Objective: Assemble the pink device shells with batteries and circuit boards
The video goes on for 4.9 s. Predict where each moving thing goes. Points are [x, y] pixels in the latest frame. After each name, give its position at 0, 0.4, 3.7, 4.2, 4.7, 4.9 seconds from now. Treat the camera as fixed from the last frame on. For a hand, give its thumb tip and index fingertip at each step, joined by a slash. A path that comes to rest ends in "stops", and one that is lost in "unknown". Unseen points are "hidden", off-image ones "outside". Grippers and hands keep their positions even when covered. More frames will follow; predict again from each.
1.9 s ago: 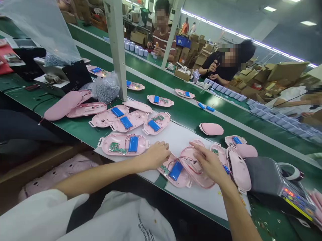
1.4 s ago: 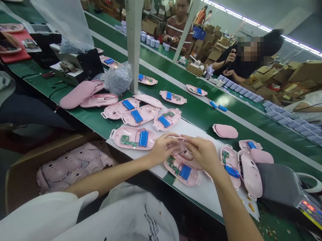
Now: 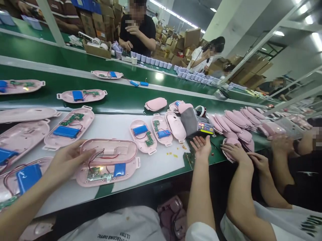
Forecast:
pink shell cover with wires: [109, 151] [107, 150] [147, 103] stops
pink shell base with battery and circuit board: [82, 96] [82, 96] [121, 159] [120, 164] [107, 170] [107, 170]
pink shell cover with wires: hidden hidden hidden [114, 150] [99, 157] [93, 156]
left hand: [98, 150]/[96, 148] [95, 152]/[93, 151] [95, 172]/[108, 173] [92, 163]/[104, 163] [82, 160]/[92, 156] [82, 158]/[90, 154]
right hand: [209, 134]/[196, 137] [181, 141]/[182, 144] unknown

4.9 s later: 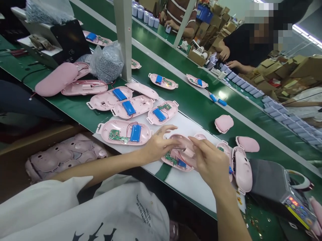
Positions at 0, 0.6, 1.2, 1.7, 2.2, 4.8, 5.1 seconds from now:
pink shell cover with wires: [184, 149] [180, 150] [193, 149] [193, 150] [173, 143] [227, 126] [227, 126]
pink shell base with battery and circuit board: [163, 82] [163, 82] [163, 82] [163, 82] [163, 82] [192, 108] [175, 160]
left hand: [177, 144]/[179, 143] [173, 143]/[174, 133] [181, 142]/[173, 138] [180, 143]/[176, 139] [173, 140]/[175, 139] [197, 101]/[198, 94] [174, 146]/[176, 145]
right hand: [198, 146]/[188, 139] [180, 140]/[179, 141] [300, 217]/[274, 207] [252, 185]/[246, 187] [176, 139]/[176, 142] unknown

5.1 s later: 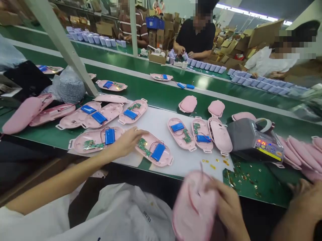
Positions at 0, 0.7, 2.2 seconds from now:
pink shell base with battery and circuit board: [153, 149] [147, 154] [152, 154]
pink shell cover with wires: [195, 206] [153, 138] [153, 134]
left hand: [142, 135]/[148, 136] [135, 136]/[137, 137] [141, 133]/[143, 125]
right hand: [199, 171]/[197, 170] [153, 129]/[148, 127] [248, 152]/[246, 159]

